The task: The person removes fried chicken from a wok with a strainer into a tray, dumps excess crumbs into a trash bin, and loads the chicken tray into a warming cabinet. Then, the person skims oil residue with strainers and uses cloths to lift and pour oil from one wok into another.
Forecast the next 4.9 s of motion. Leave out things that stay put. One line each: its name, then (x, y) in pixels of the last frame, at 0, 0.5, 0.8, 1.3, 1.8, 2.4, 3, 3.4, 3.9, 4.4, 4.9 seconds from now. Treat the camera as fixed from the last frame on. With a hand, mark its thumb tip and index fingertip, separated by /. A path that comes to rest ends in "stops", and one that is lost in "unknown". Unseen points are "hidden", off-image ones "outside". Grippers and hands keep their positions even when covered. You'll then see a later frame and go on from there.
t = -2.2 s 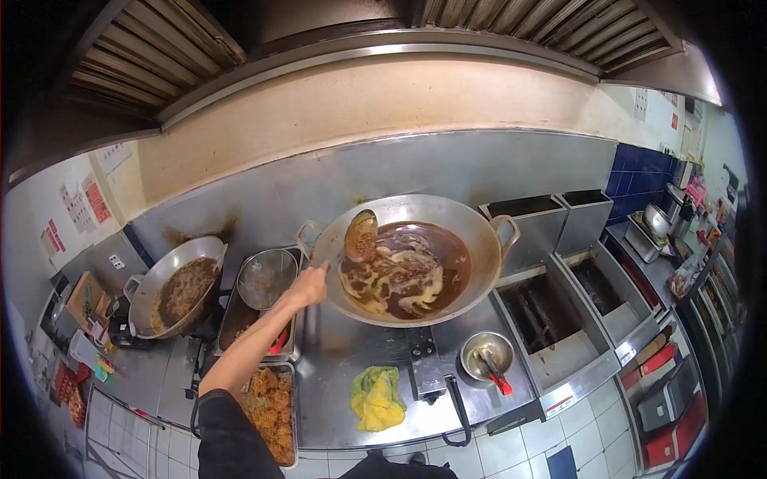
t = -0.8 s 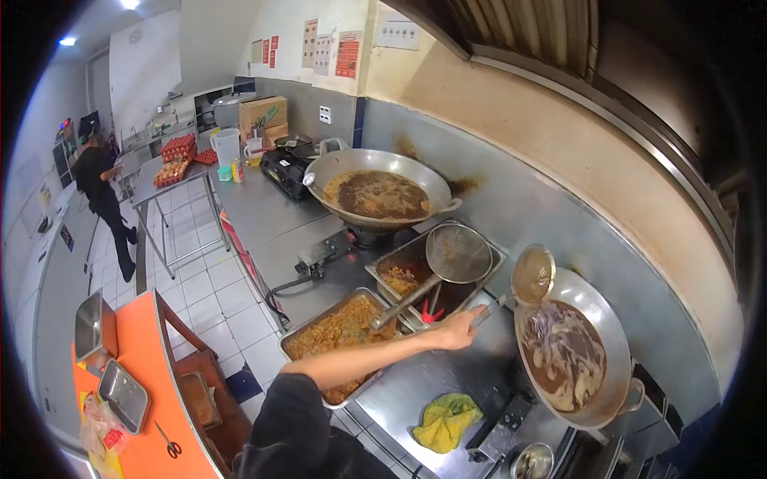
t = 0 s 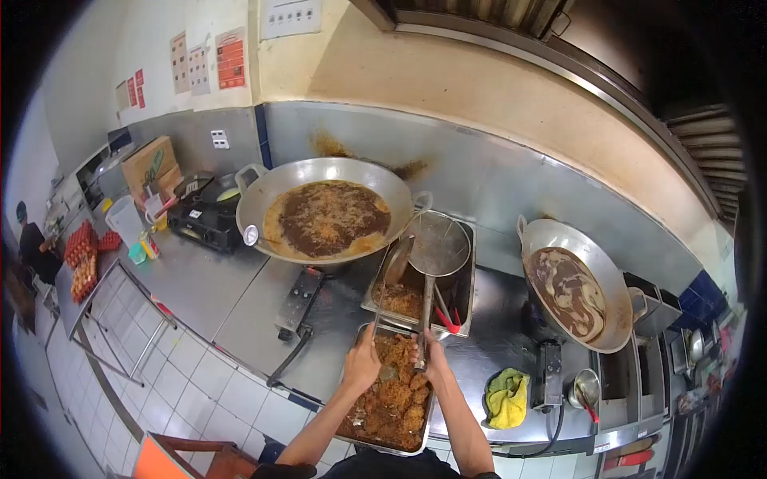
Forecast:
small fine-mesh skimmer with wire handle: (395, 265) (397, 280) (430, 284) (436, 274) (427, 271) (405, 293) (350, 220) (234, 187) (268, 192) (291, 172) (275, 165)
large round strainer with thick handle: (436, 248) (438, 264) (443, 265) (442, 267) (447, 275) (483, 242) (422, 149) (377, 188) (338, 220) (326, 215) (344, 207)
batch of fried chicken pieces: (326, 218) (326, 218) (326, 218) (326, 218) (326, 218) (326, 218) (326, 218) (326, 218) (317, 225) (328, 210) (346, 206)
left hand: (377, 343)/(371, 324) (369, 354)/(369, 339) (411, 358)/(412, 352) (417, 363)/(416, 350) (407, 360)/(409, 350) (391, 375)/(391, 364) (327, 333)/(332, 323) (215, 215)/(216, 218) (248, 208)/(248, 215) (268, 192)/(260, 200) (241, 188)/(238, 193)
right hand: (430, 330)/(417, 339) (431, 396)/(432, 397) (439, 421)/(451, 405) (452, 421)/(458, 410) (457, 421)/(468, 407) (479, 419)/(494, 404) (469, 309)/(474, 318) (382, 274)/(393, 298) (296, 286)/(296, 302) (287, 272)/(277, 279) (334, 277)/(326, 284)

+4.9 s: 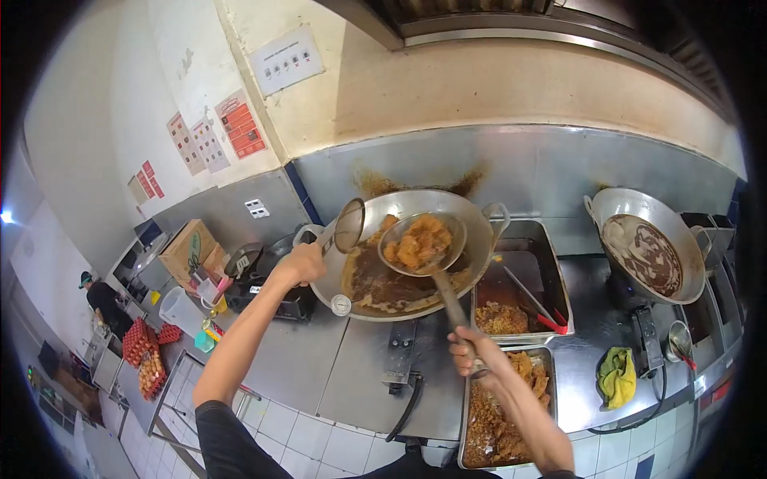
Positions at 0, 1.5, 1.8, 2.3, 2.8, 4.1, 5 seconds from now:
small fine-mesh skimmer with wire handle: (348, 228) (339, 212) (322, 251) (372, 225) (386, 215) (358, 244) (392, 203)
large round strainer with thick handle: (423, 245) (384, 256) (397, 256) (381, 260) (386, 251) (387, 255) (365, 265)
batch of fried chicken pieces: (418, 242) (423, 254) (441, 257) (420, 260) (418, 248) (429, 254) (422, 267)
left hand: (318, 263)/(315, 268) (311, 253)/(313, 242) (303, 278)/(302, 283) (349, 254)/(357, 242) (352, 246)/(355, 240) (328, 265)/(335, 268) (366, 240)/(375, 234)
right hand: (459, 330)/(453, 338) (425, 340)/(415, 349) (457, 335)/(452, 349) (420, 337)/(410, 347) (409, 334)/(397, 340) (421, 382)/(413, 389) (396, 371)/(390, 368)

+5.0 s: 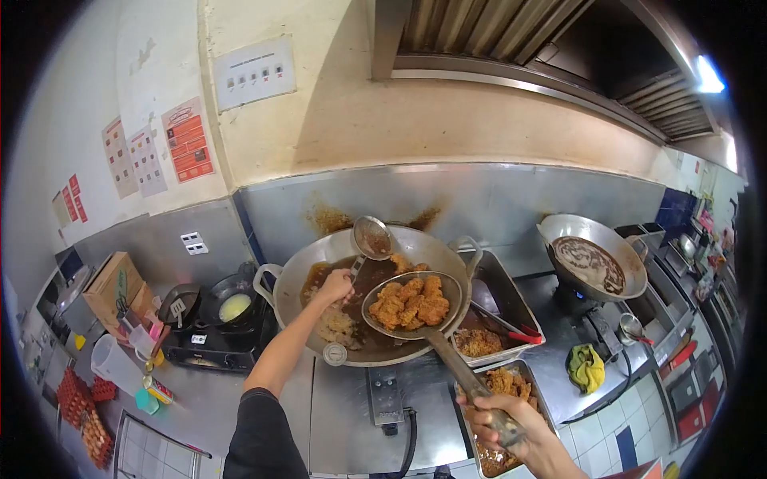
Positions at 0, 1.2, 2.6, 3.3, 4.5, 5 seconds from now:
small fine-mesh skimmer with wire handle: (372, 239) (310, 257) (318, 296) (337, 303) (385, 325) (347, 295)
large round strainer with thick handle: (412, 307) (399, 283) (426, 264) (428, 264) (426, 264) (432, 271)
batch of fried chicken pieces: (410, 303) (396, 278) (423, 259) (425, 259) (423, 259) (431, 266)
left hand: (346, 280)/(353, 273) (282, 298)/(286, 290) (262, 307)/(276, 306) (288, 330)/(299, 320) (297, 349)/(312, 341) (254, 347)/(271, 329)
right hand: (482, 401)/(464, 403) (453, 431)/(443, 421) (454, 400)/(446, 389) stops

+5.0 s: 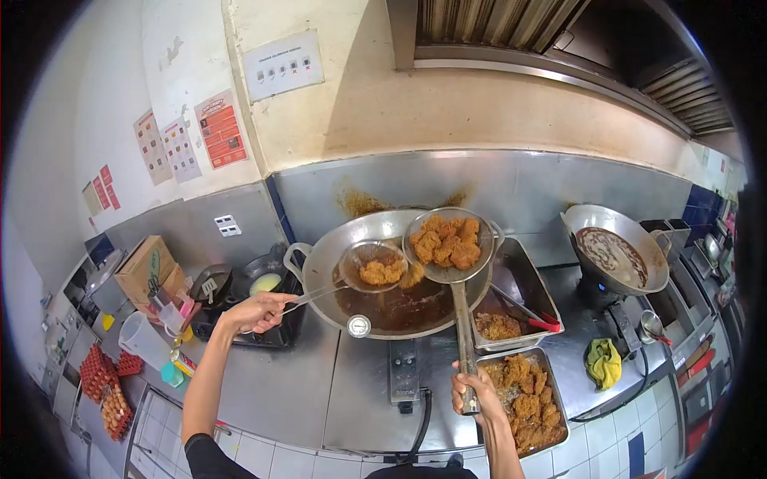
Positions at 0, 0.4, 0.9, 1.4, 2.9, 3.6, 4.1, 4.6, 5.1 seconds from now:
small fine-mesh skimmer with wire handle: (369, 268) (412, 254) (413, 230) (333, 257) (414, 286) (368, 284) (357, 233) (375, 213) (343, 252)
large round strainer with thick handle: (448, 247) (431, 264) (419, 264) (436, 255) (446, 251) (445, 251) (443, 255) (446, 258) (453, 263)
batch of fried chicken pieces: (447, 242) (435, 259) (417, 259) (433, 249) (444, 244) (442, 245) (440, 249) (437, 251) (445, 256)
left hand: (280, 312)/(296, 298) (343, 267)/(354, 259) (353, 262)/(357, 250) (302, 291)/(305, 277) (343, 304)/(360, 298) (289, 314)/(306, 307) (279, 282)/(295, 271) (320, 278)/(326, 263) (298, 315)/(303, 305)
right hand: (461, 375)/(455, 365) (457, 387)/(447, 380) (460, 385)/(449, 378) (451, 397)/(444, 386) (450, 399)/(446, 386) (457, 395)/(451, 383) (477, 408)/(468, 397) (504, 406)/(489, 396) (526, 428)/(509, 415)

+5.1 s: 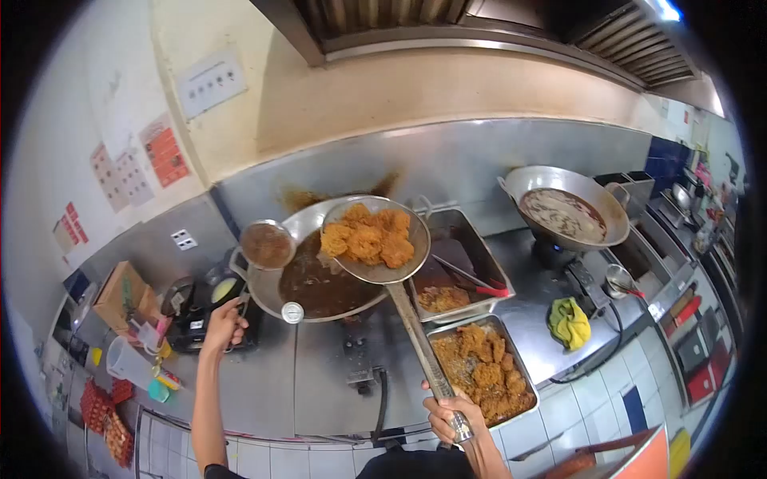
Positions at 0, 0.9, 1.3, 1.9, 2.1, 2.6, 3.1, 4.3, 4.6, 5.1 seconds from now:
small fine-mesh skimmer with wire handle: (266, 247) (268, 261) (277, 274) (265, 279) (264, 254) (430, 241) (432, 289) stops
large round strainer with thick handle: (376, 242) (474, 250) (441, 243) stops
steel tray of fried chicken and crumbs: (482, 374) (482, 374) (482, 374) (482, 374) (482, 374) (482, 374) (490, 375) (501, 364) stops
metal tongs with red handles: (471, 278) (471, 278) (471, 278) (471, 278) (471, 278) (471, 278) (471, 278) (471, 278) (480, 288) (515, 335)
batch of fried chicken pieces: (369, 236) (469, 247) (436, 240) stops
left hand: (234, 309)/(240, 299) (260, 319)/(262, 312) (270, 332)/(273, 322) (265, 348)/(264, 337) (273, 344)/(269, 330) (435, 345)/(432, 324) (455, 359)/(450, 340) (460, 330)/(440, 322) (461, 344)/(457, 331) (538, 319)/(551, 317)
right hand: (446, 400)/(428, 386) (536, 347)/(524, 340) (503, 312)/(492, 312) (503, 307)/(496, 309) (524, 317)/(518, 317) (563, 377)/(559, 381) (531, 406)/(530, 402) (545, 372)/(552, 374) (506, 294)/(507, 288) (555, 342)/(557, 336)

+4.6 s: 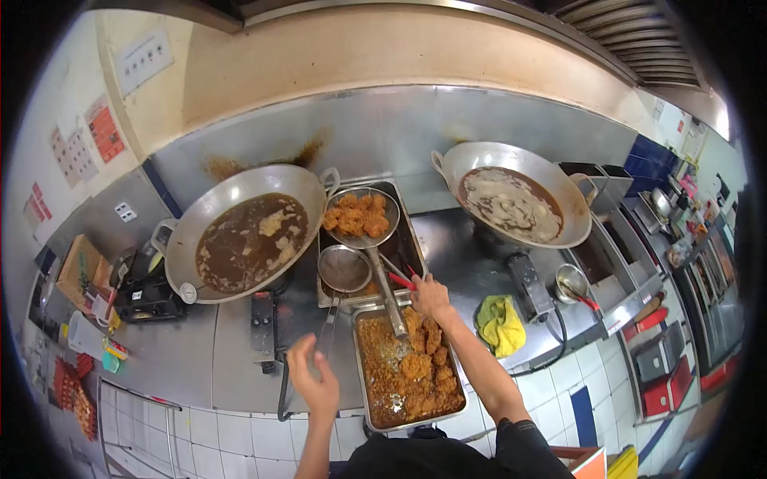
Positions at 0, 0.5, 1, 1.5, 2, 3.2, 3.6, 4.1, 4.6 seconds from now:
steel tray of fried chicken and crumbs: (407, 364) (407, 364) (407, 363) (408, 365) (434, 364) (427, 359) stops
metal tongs with red handles: (399, 273) (435, 331) (395, 378) (404, 346) (433, 357) (442, 394) (437, 353) (430, 361) (421, 290)
piece of fried chicken: hidden hidden hidden hidden hidden hidden hidden (430, 339) (439, 249)
left hand: (317, 354)/(312, 339) (437, 330)/(461, 328) (398, 400)/(402, 408) (403, 368)/(405, 381) (428, 389)/(421, 385) (450, 415)/(444, 427) (449, 371)/(450, 383) (440, 386)/(440, 396) (443, 327)/(445, 340)
right hand: (414, 290)/(417, 283) (456, 361)/(460, 355) (478, 388)/(481, 383) (465, 400)/(463, 394) (481, 409)/(483, 406) (496, 377)/(492, 375) stops

